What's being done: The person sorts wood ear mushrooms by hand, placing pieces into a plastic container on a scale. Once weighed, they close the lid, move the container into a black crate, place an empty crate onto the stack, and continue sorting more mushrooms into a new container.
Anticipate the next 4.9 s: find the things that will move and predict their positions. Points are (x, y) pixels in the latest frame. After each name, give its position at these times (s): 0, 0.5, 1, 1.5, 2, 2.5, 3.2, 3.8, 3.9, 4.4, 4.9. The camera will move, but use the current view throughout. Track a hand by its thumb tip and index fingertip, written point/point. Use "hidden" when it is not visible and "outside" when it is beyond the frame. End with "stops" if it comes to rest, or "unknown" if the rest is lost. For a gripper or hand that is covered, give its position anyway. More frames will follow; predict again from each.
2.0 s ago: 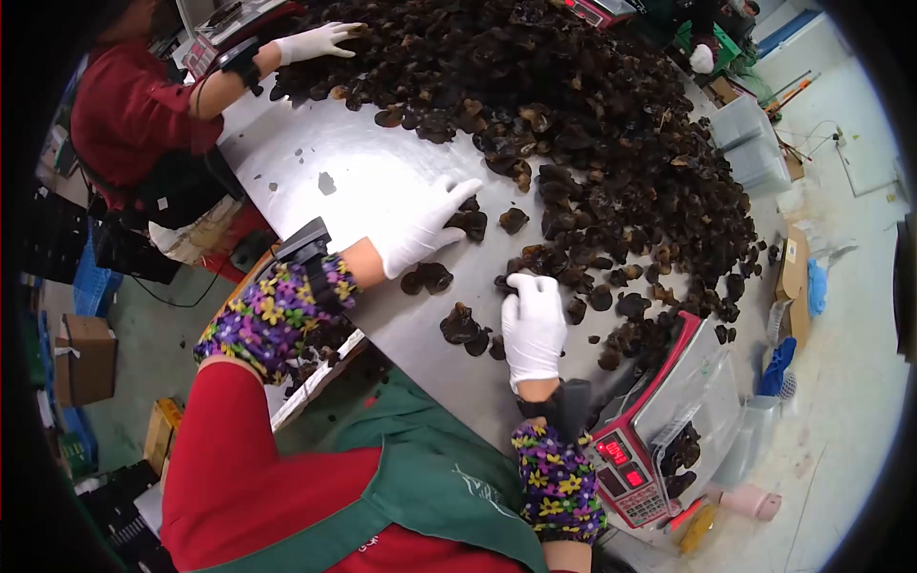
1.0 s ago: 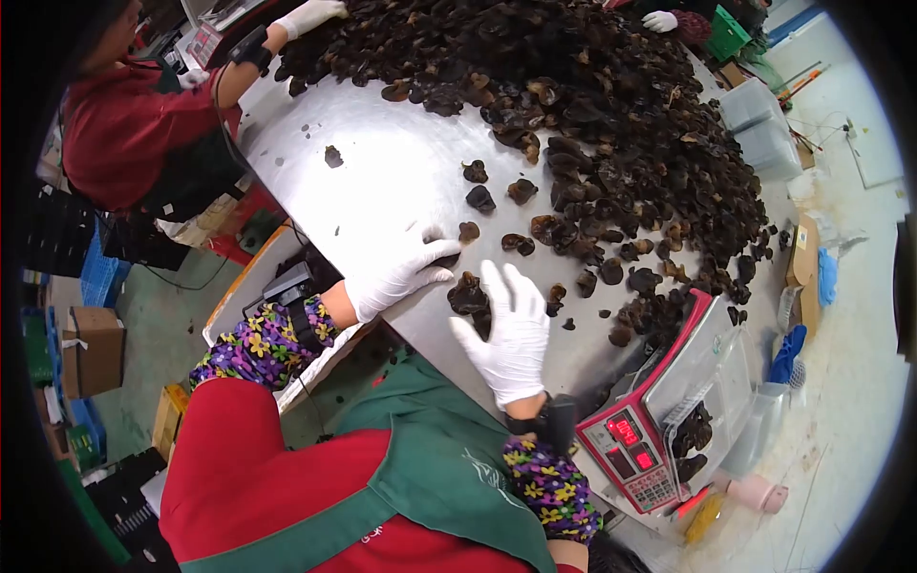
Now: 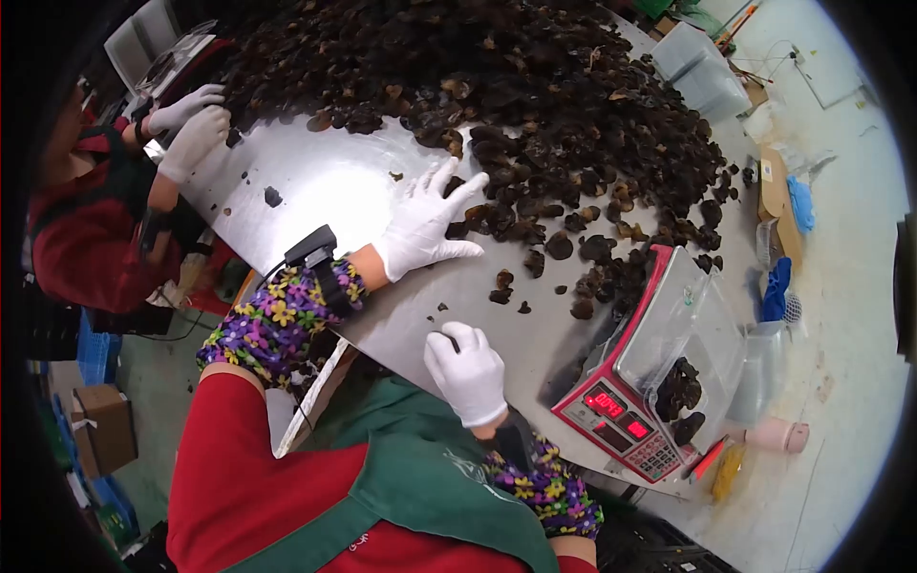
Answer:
handful of wood ear mushrooms: (451, 344) (718, 405) hidden hidden hidden hidden hidden hidden hidden hidden hidden
handful of wood ear mushrooms: (453, 208) (477, 243) (677, 342) (730, 442) hidden hidden hidden hidden hidden hidden hidden
left hand: (479, 252)/(480, 179) (481, 260)/(482, 248) (660, 319)/(676, 302) (711, 440)/(733, 420) (378, 271)/(381, 253) (393, 289)/(398, 275) (488, 308)/(490, 300) (523, 335)/(540, 323) (630, 386)/(653, 375) (611, 299)/(624, 267) (584, 253)/(591, 239)
right hand: (433, 348)/(435, 341) (706, 396)/(720, 384) (721, 456)/(729, 447) (703, 474)/(711, 468) (560, 449)/(566, 437) (476, 376)/(477, 365) (699, 429)/(716, 411) (699, 446)/(708, 432) (699, 449)/(708, 434) (702, 458)/(709, 447) (709, 446)/(716, 435)

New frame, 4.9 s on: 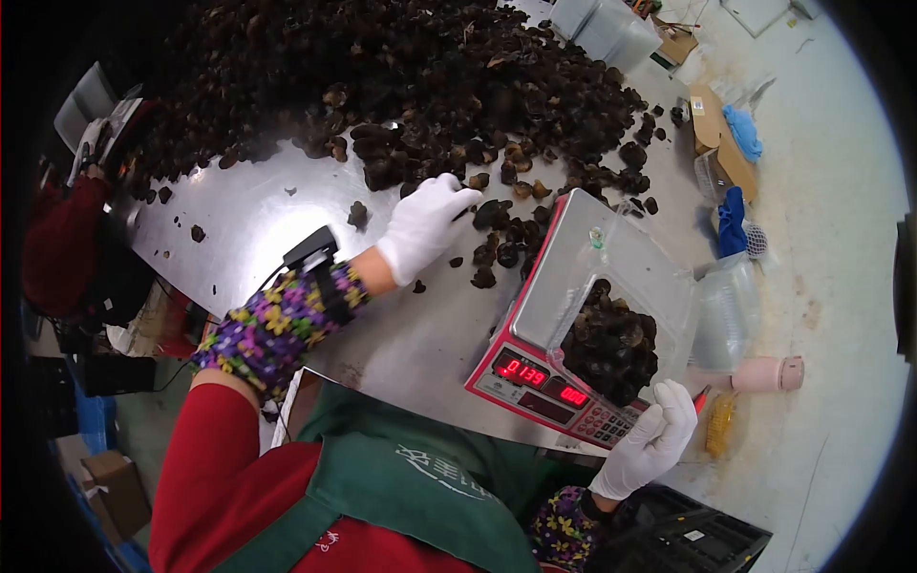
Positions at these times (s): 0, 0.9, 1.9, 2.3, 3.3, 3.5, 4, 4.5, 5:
clear plastic clamshell container: (620, 321) (620, 321) (620, 321) (608, 308) (606, 344) (613, 347) outside outside outside
left hand: (466, 219)/(470, 203) (613, 322)/(631, 312) (482, 301)/(496, 287) (533, 352)/(541, 318) (543, 368)/(550, 346) (547, 377)/(550, 355) (579, 540)/(614, 518) (584, 433)/(585, 432) (559, 409)/(560, 408)
right hand: (654, 403)/(661, 389) (658, 423)/(669, 411) (696, 372)/(694, 359) (712, 308)/(695, 292) (625, 420)/(630, 411) (639, 427)/(649, 413) outside outside outside

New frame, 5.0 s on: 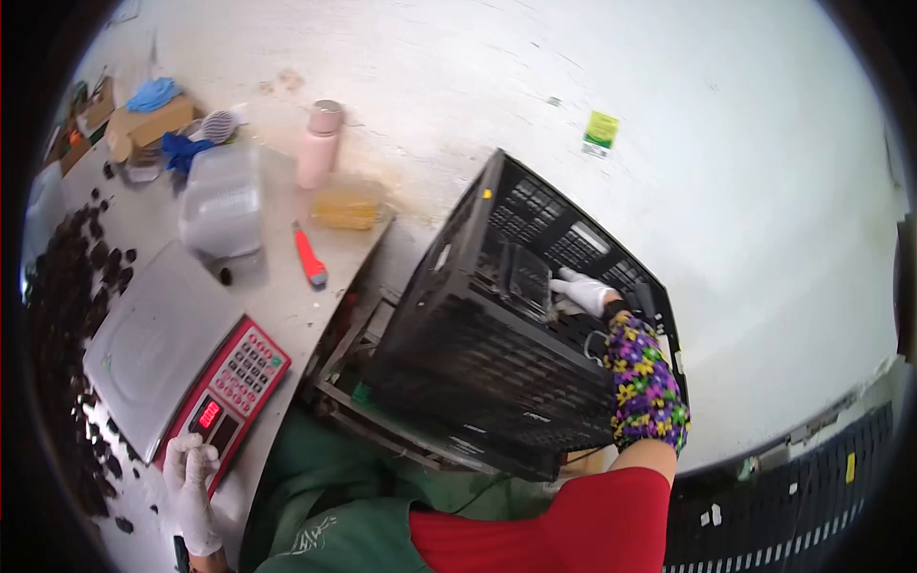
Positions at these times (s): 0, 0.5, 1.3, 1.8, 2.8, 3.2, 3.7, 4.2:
clear plastic clamshell container: hidden (160, 247) (208, 207) (122, 261) (127, 399) (127, 398) (130, 379) (128, 380)
handful of wood ear mushrooms: hidden hidden hidden (122, 421) (118, 389) (101, 444) (135, 385) (145, 368)
left hand: (195, 446)/(198, 442) (188, 515)/(189, 501) (127, 521)/(119, 515) unknown
right hand: (553, 281)/(562, 267) (293, 258)/(283, 229) (247, 211)/(253, 203) (178, 268)/(176, 263) (198, 423)/(176, 389) (197, 418)/(174, 391) (207, 415)/(185, 395) (206, 409)/(184, 389)

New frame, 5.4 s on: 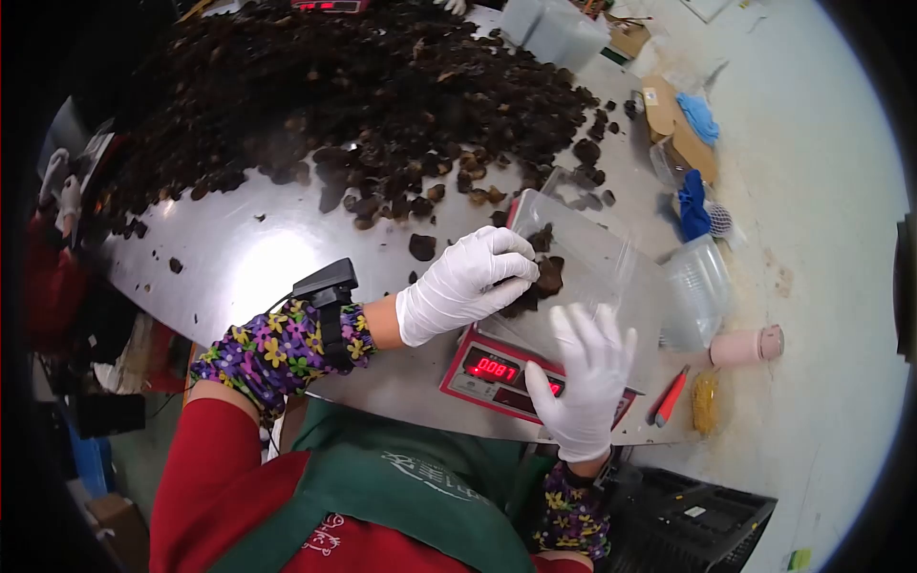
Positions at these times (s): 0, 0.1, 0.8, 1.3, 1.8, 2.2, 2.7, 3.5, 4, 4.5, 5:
handful of wood ear mushrooms: hidden hidden hidden hidden hidden hidden hidden hidden (412, 109) (377, 258) (330, 290)
left hand: (519, 280)/(531, 273) (525, 288)/(539, 280) (423, 246)/(427, 229) (518, 245)/(537, 218) (436, 316)/(459, 287) (352, 359)/(364, 299) (394, 339)/(408, 322) (315, 165)/(317, 133) (436, 118)/(420, 98) (380, 268)/(393, 251) (268, 267)/(267, 241)
right hand: (545, 365)/(570, 321) (544, 360)/(557, 325) (572, 396)/(582, 371) (585, 405)/(595, 384) (596, 409)/(604, 392) (429, 432)/(422, 412) (393, 413)/(388, 398) (360, 416)/(347, 370) (358, 414)/(354, 370) (362, 415)/(353, 372) (367, 402)/(364, 375)

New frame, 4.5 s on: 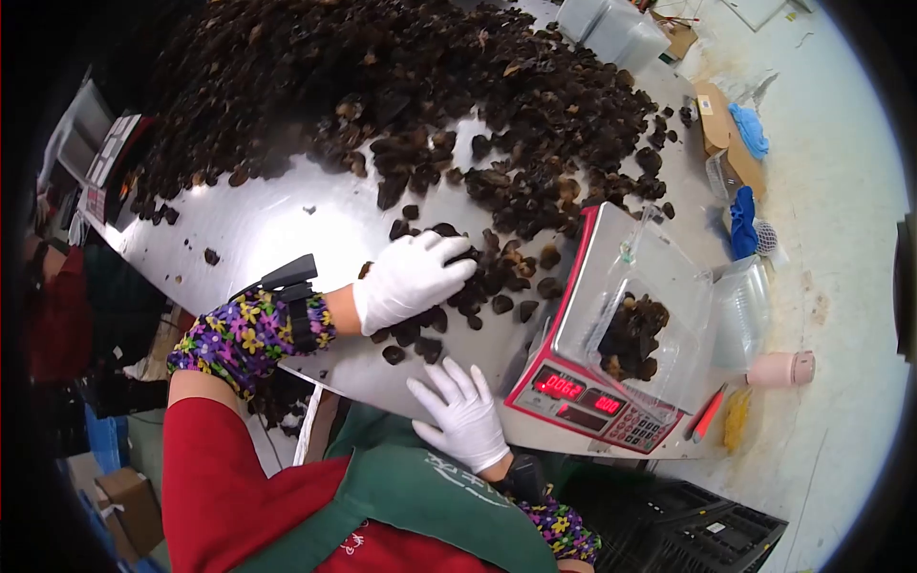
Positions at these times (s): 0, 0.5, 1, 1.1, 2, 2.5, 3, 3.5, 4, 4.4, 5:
handful of wood ear mushrooms: (447, 265) (394, 296) (394, 296) (394, 296) (394, 296) (394, 296) hidden hidden hidden hidden hidden
small cluster of wood ear mushrooms: hidden (306, 224) (306, 224) (306, 224) (306, 224) (306, 224) (306, 224) (333, 270) (327, 277) (337, 307) (359, 305)
left hand: (452, 277)/(468, 260) (323, 267)/(323, 240) (317, 282)/(319, 273) (307, 286)/(309, 276) (403, 254)/(401, 258) (246, 362)/(254, 359) (277, 257)/(276, 227) (353, 276)/(356, 247) (325, 290)/(321, 274) (343, 318)/(351, 300) (373, 343)/(378, 296)
right hand: (418, 424)/(413, 382) (427, 413)/(426, 386) (453, 324)/(448, 302) (449, 294)/(448, 271) (458, 349)/(469, 333) (370, 368)/(365, 350) (375, 302)/(377, 290) (451, 389)/(454, 371) (462, 365)/(453, 347) (435, 358)/(437, 337) (411, 319)/(408, 262)

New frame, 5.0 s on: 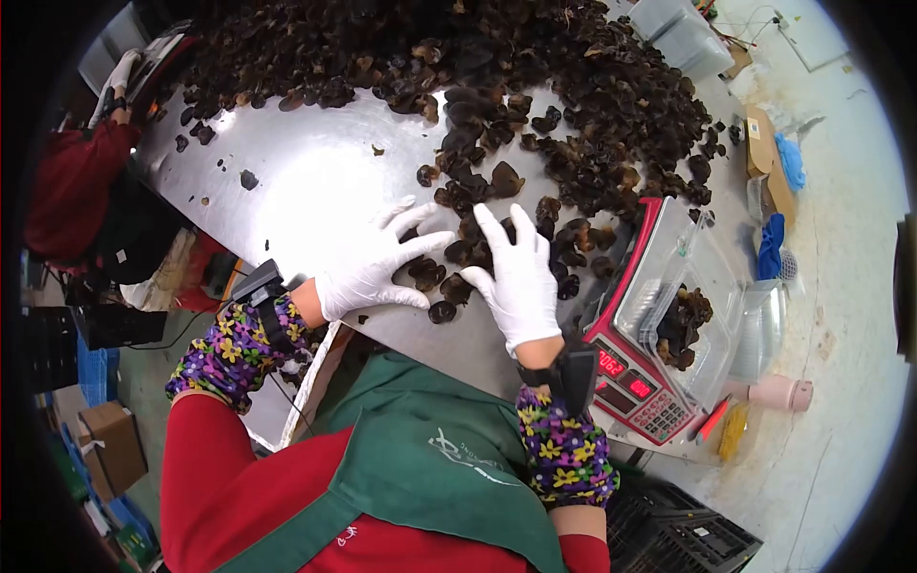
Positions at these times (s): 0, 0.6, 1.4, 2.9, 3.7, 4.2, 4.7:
small cluster of wood ear mushrooms: (415, 251) (445, 198) (572, 212) (690, 320) hidden hidden hidden
left hand: (427, 292)/(443, 243) (448, 204)/(462, 182) (603, 238)/(635, 216) (548, 233)/(566, 221) (708, 376)/(744, 352) (570, 227)/(575, 211) (634, 229)/(638, 210)
right hand: (472, 273)/(483, 213) (576, 276)/(583, 263) (727, 393)/(745, 379) (709, 397)/(726, 379) (712, 399)/(733, 379) (721, 398)/(731, 383) (733, 409)/(740, 395)

